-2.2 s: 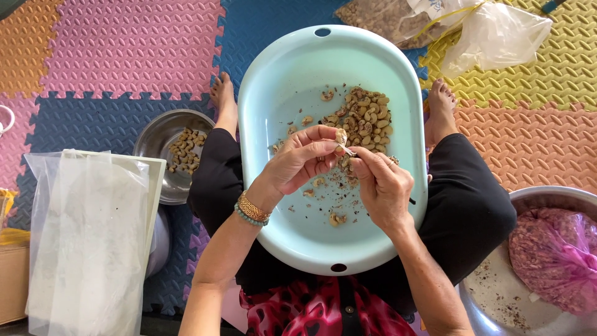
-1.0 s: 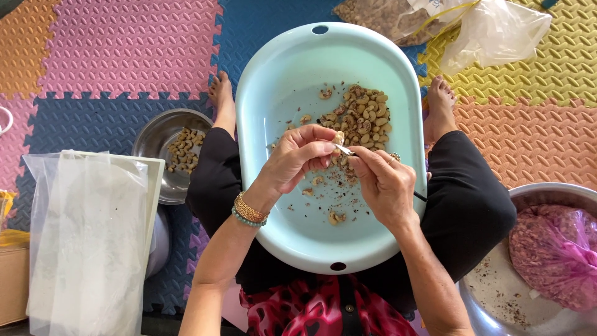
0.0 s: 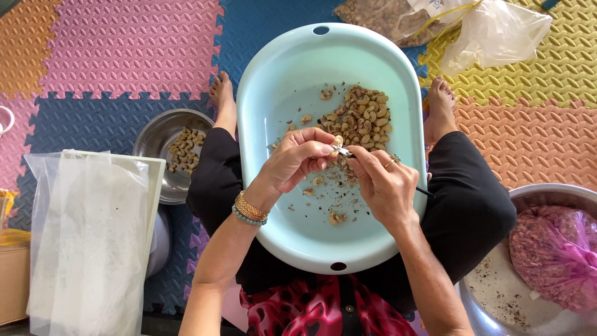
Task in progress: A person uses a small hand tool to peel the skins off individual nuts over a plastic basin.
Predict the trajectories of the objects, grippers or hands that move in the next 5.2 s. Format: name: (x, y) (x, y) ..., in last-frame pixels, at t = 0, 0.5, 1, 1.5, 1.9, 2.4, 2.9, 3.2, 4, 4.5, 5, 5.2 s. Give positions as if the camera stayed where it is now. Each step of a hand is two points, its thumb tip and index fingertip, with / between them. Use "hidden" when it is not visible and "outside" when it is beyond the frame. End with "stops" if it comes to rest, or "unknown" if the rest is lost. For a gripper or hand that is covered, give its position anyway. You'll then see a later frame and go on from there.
small peeling knife with black handle: (349, 154) (350, 153) (348, 154) (349, 152) (352, 146) (347, 152) (345, 149) (354, 145) (351, 142) (351, 138) (344, 140) (344, 138)
single cashew nut: (337, 144) (335, 143) (336, 141) (336, 144) (336, 148) (335, 145) (334, 146) (336, 143) (340, 137) (335, 130) (336, 128) (337, 126)
left hand: (327, 147)/(333, 140) (324, 146)/(332, 139) (325, 145)/(333, 137) (325, 147)/(331, 140) (326, 149)/(332, 144) (325, 147)/(332, 141) (324, 146)/(330, 140) (325, 145)/(332, 139) (329, 140)/(333, 130) (324, 135)/(329, 123) (324, 132)/(331, 116) (325, 131)/(332, 116)
right hand: (356, 157)/(350, 149) (357, 157)/(350, 149) (355, 157)/(348, 150) (354, 156)/(350, 148) (360, 151)/(353, 143) (352, 156)/(347, 150) (353, 154)/(349, 145) (359, 149)/(351, 143) (358, 147)/(349, 140) (360, 147)/(351, 137) (352, 148)/(345, 136) (352, 147)/(344, 135)

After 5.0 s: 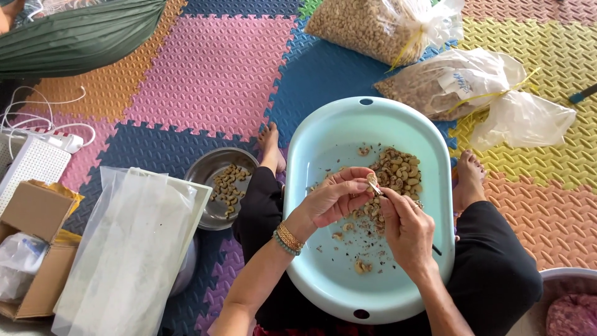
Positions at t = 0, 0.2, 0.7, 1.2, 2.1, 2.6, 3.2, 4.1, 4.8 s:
small peeling knife with black handle: (379, 191) (379, 190) (398, 166) (395, 175) (390, 178) (384, 180) (383, 181) (387, 172) (387, 174)
single cashew nut: (371, 181) (372, 179) (377, 158) (372, 162) (372, 164) (371, 163) (372, 162) (375, 169) (374, 161)
left hand: (360, 183)/(367, 171) (361, 182)/(369, 171) (366, 164)/(372, 152) (362, 168)/(368, 156) (361, 168)/(369, 152) (358, 167)/(367, 156) (360, 166)/(367, 156) (365, 172)/(371, 160) (365, 169)/(371, 155)
right hand: (385, 199)/(379, 188) (386, 198)/(380, 187) (407, 176)/(402, 165) (402, 185)/(397, 172) (398, 188)/(392, 176) (391, 188)/(386, 176) (394, 190)/(384, 180) (396, 182)/(391, 170) (395, 181)/(389, 171)

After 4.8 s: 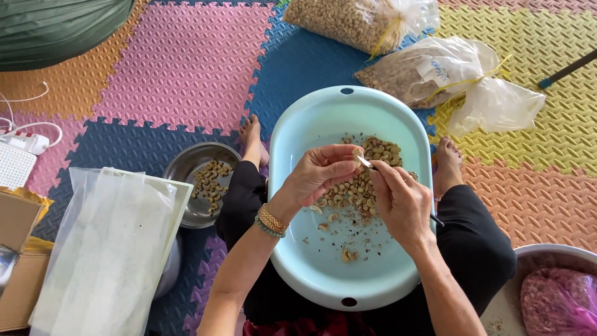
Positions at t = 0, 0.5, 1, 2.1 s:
left hand: (349, 163)/(354, 149) (353, 172)/(351, 156) (349, 174)/(348, 160) (345, 172)/(345, 159)

